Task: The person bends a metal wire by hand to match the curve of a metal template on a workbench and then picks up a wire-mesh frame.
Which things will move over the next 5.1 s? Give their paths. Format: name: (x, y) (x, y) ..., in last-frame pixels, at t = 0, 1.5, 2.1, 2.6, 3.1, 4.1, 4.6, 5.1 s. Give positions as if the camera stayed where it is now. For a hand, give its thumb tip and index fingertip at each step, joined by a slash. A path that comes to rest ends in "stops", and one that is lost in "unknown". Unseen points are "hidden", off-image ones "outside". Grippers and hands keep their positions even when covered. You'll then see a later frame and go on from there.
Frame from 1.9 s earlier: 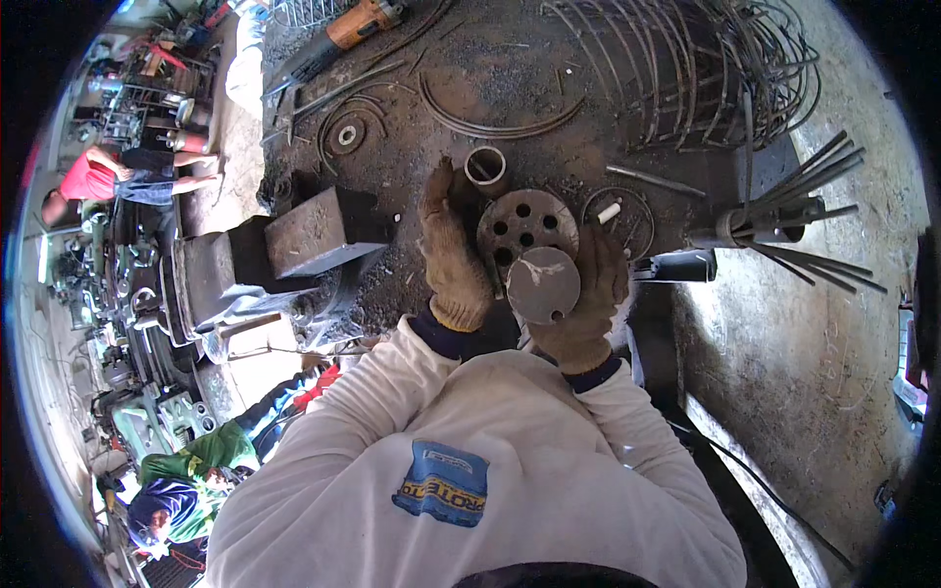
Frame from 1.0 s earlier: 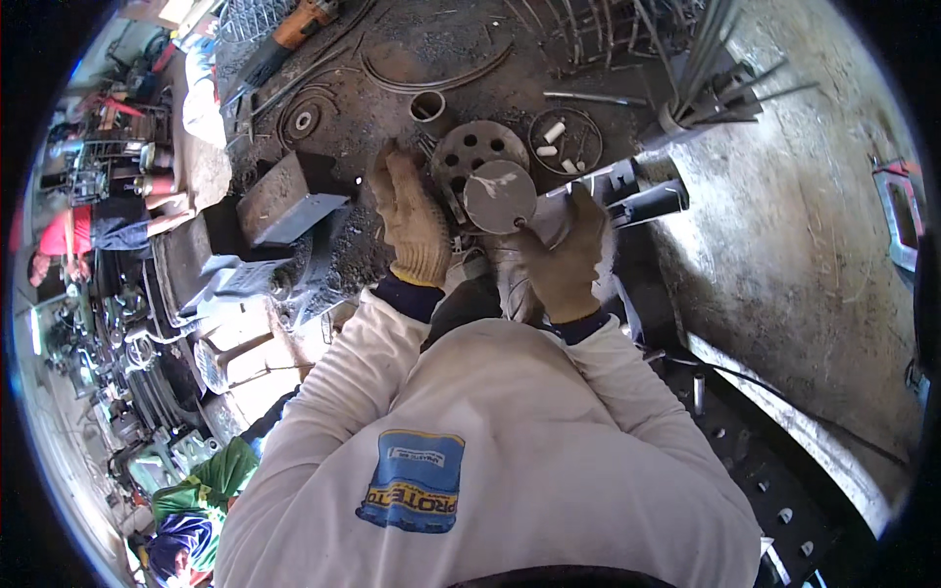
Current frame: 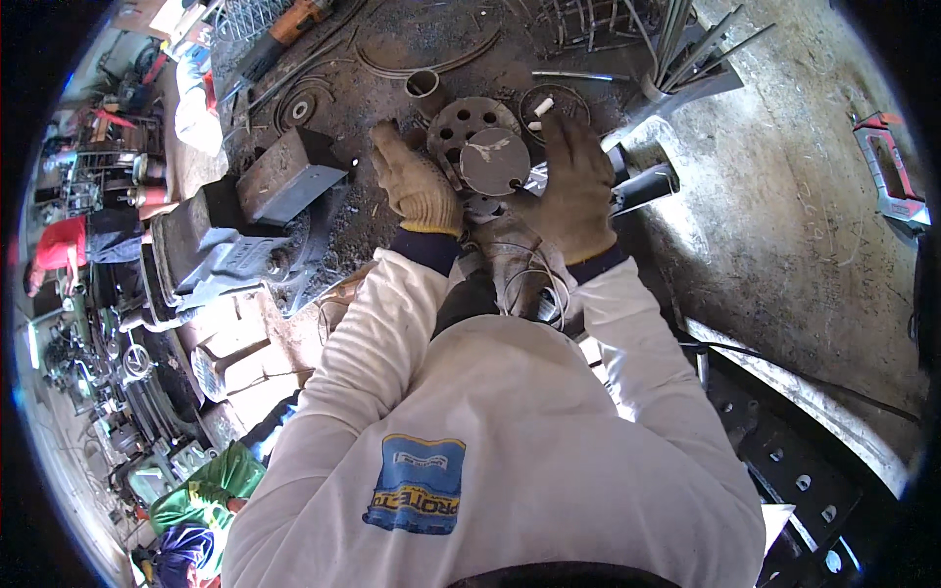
curved metal wire: hidden hidden (526, 189) (579, 190) (562, 178) (304, 211) (464, 265) (467, 254)
left hand: (413, 144)/(390, 129) (375, 113)/(400, 102) (411, 132)/(411, 112) (438, 220)/(427, 197) (402, 222)/(419, 198) (149, 322)/(154, 246) (336, 247)/(342, 217) (367, 212)/(373, 198)
right hand: (510, 188)/(551, 122) (498, 188)/(529, 123) (512, 190)/(505, 191) (558, 208)/(549, 209) (525, 220)/(504, 189) (306, 150)/(289, 148) (468, 236)/(448, 245) (467, 243)/(454, 253)

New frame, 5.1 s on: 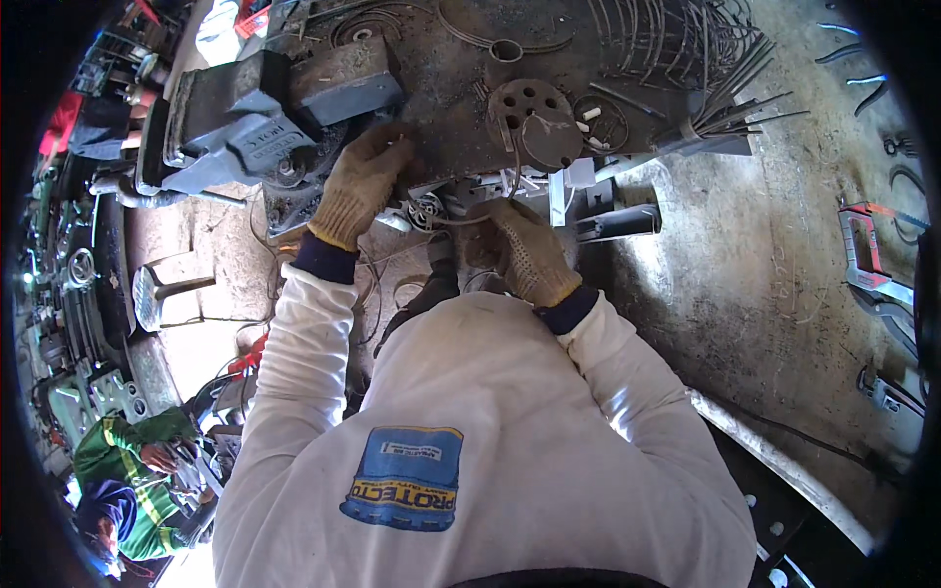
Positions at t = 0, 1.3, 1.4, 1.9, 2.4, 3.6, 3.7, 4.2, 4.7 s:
curved metal wire: (490, 215) (485, 249) (485, 242) (476, 209) (483, 221) (504, 168) (491, 147) (489, 153) (483, 69)
left hand: (407, 144)/(411, 136) (391, 156)/(355, 109) (374, 182)/(348, 150) (399, 138)/(403, 134) (393, 187)/(398, 189) (304, 153)/(330, 123) (305, 149)/(330, 125) (138, 155)/(142, 109) (201, 156)/(276, 91)
right hand: (495, 204)/(475, 211) (480, 242)/(477, 239) (491, 229)/(475, 238) (489, 193)/(465, 199) (497, 205)/(482, 211) (529, 143)/(506, 114) (526, 151)/(527, 100) (488, 134)/(471, 137) (523, 11)/(484, 19)

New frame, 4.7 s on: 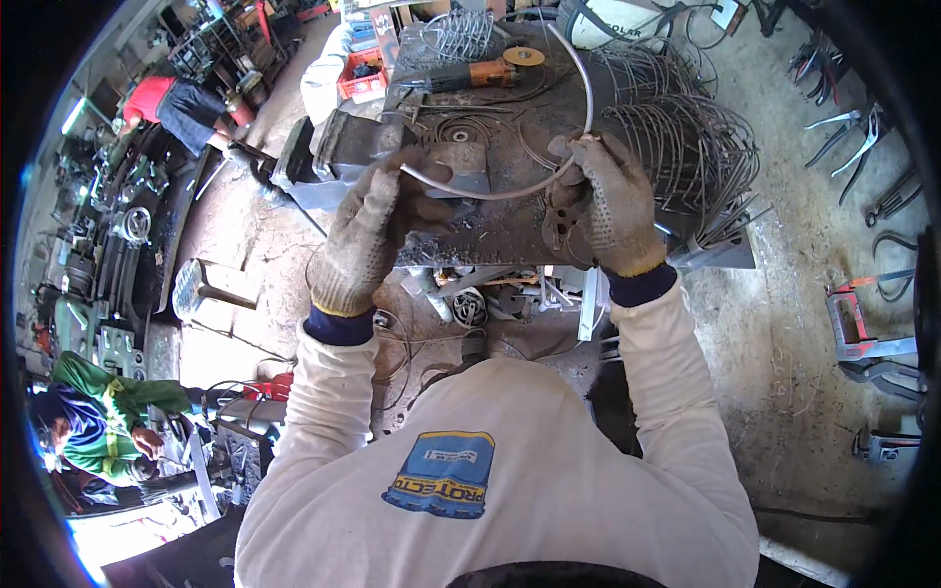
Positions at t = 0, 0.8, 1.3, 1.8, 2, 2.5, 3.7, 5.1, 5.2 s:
curved metal wire: (553, 179) (528, 287) (521, 293) (527, 297) (526, 298) (547, 254) hidden (636, 89) (634, 151)
left hand: (379, 171)/(421, 155) (447, 223)/(457, 218) (464, 224)/(468, 230) (458, 253)/(457, 260) (456, 252)/(456, 259) (519, 279)/(533, 245) (514, 107)/(513, 104) (552, 102)/(553, 103) (553, 160)/(555, 158)
right hand: (579, 147)/(557, 148) (538, 280)/(521, 286) (528, 291)/(513, 298) (539, 286)/(530, 302) (538, 288)/(526, 307) (555, 242)/(541, 256) (643, 293)/(622, 291) (650, 286)/(627, 282) (663, 289)/(626, 277)

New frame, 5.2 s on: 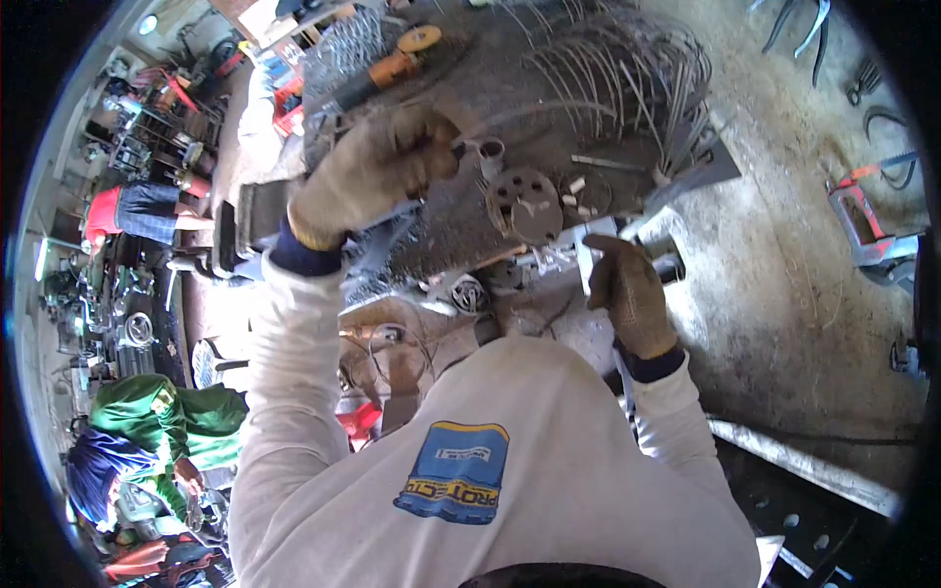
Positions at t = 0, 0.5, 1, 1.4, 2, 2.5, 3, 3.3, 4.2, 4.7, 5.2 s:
curved metal wire: (532, 107) (576, 296) (566, 294) (556, 302) (529, 270) (527, 262) (517, 264) (519, 266) (504, 274) (479, 264) (507, 266)
left hand: (440, 160)/(444, 154) (495, 327)/(507, 309) (508, 319)/(519, 303) (498, 298)/(498, 266) (434, 271)/(455, 271) (440, 269)/(463, 264) (439, 262)/(466, 275) (438, 263)/(467, 276) (447, 257)/(451, 270) (442, 230)/(442, 249) (462, 251)/(475, 268)
right hand: (627, 249)/(586, 243) (597, 272)/(579, 281) (589, 271)/(571, 274) (569, 276)/(552, 276) (544, 242)/(527, 256) (539, 244)/(524, 252) (524, 248)/(513, 258) (525, 247)/(514, 258) (501, 270)/(494, 271) (491, 264)/(493, 265) (517, 259)/(510, 262)

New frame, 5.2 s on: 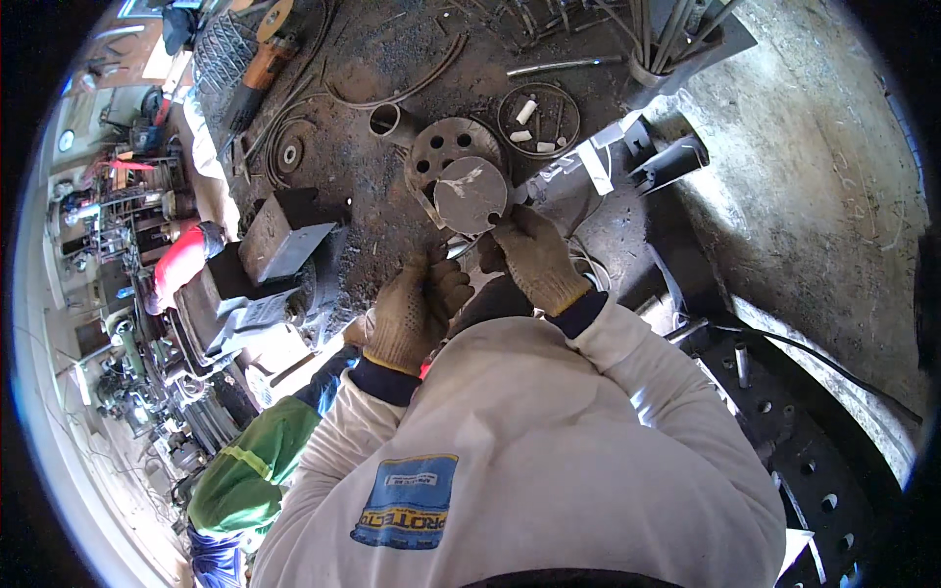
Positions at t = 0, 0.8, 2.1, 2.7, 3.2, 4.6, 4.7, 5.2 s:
curved metal wire: (479, 238) (465, 240) (479, 238) (465, 244) (493, 242) (514, 251) (505, 249) (500, 235)
left hand: (416, 244)/(439, 257) (411, 231)/(422, 238) (427, 239)/(450, 263) (417, 237)/(427, 253) (429, 241)/(449, 255) (412, 261)/(428, 259) (407, 247)/(424, 246) (407, 229)/(427, 222)
right hand: (491, 223)/(486, 225) (472, 235)/(471, 233) (487, 224)/(481, 232) (472, 233)/(473, 243) (497, 252)/(510, 238) (522, 216)/(514, 229) (515, 209)/(510, 227) (514, 204)/(509, 205)

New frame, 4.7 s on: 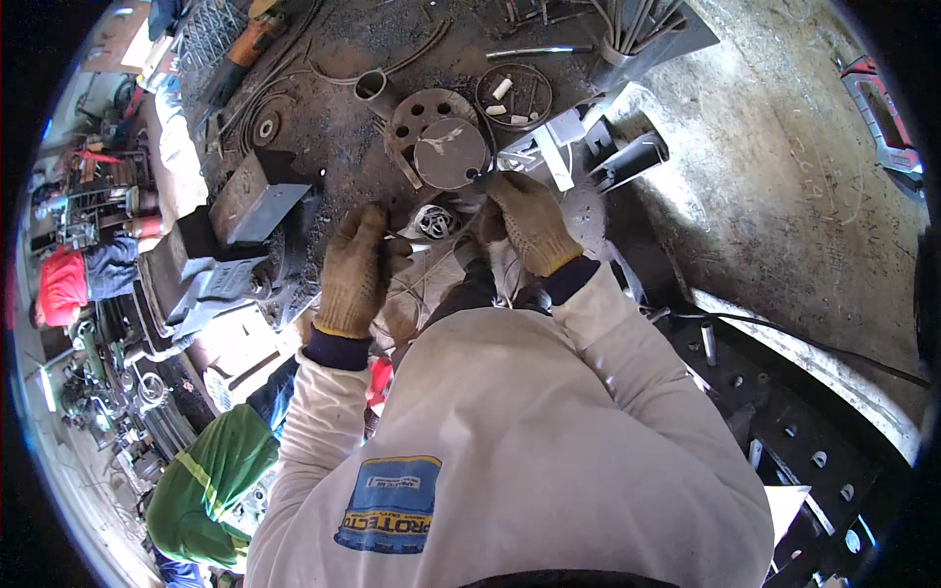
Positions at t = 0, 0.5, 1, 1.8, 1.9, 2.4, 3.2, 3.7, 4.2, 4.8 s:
curved metal wire: (476, 218) (471, 207) (475, 198) (472, 197) (471, 197) (466, 203) (464, 206) (467, 205) (476, 204) (487, 201)
left hand: (380, 212)/(396, 214) (380, 196)/(399, 192) (404, 216)/(417, 199) (400, 198)/(422, 205) (400, 196)/(421, 205) (397, 193)/(413, 204) (395, 191)/(411, 200) (403, 192)/(416, 199) (398, 185)/(411, 190) (429, 210)/(435, 212)
right hand: (487, 179)/(481, 199) (485, 178)/(479, 180) (490, 161)/(482, 172) (471, 206)/(506, 113) (468, 208)/(494, 115) (465, 210)/(487, 136) (470, 199)/(489, 141) (472, 199)/(488, 139) (468, 189)/(481, 142) (476, 179)/(487, 143)

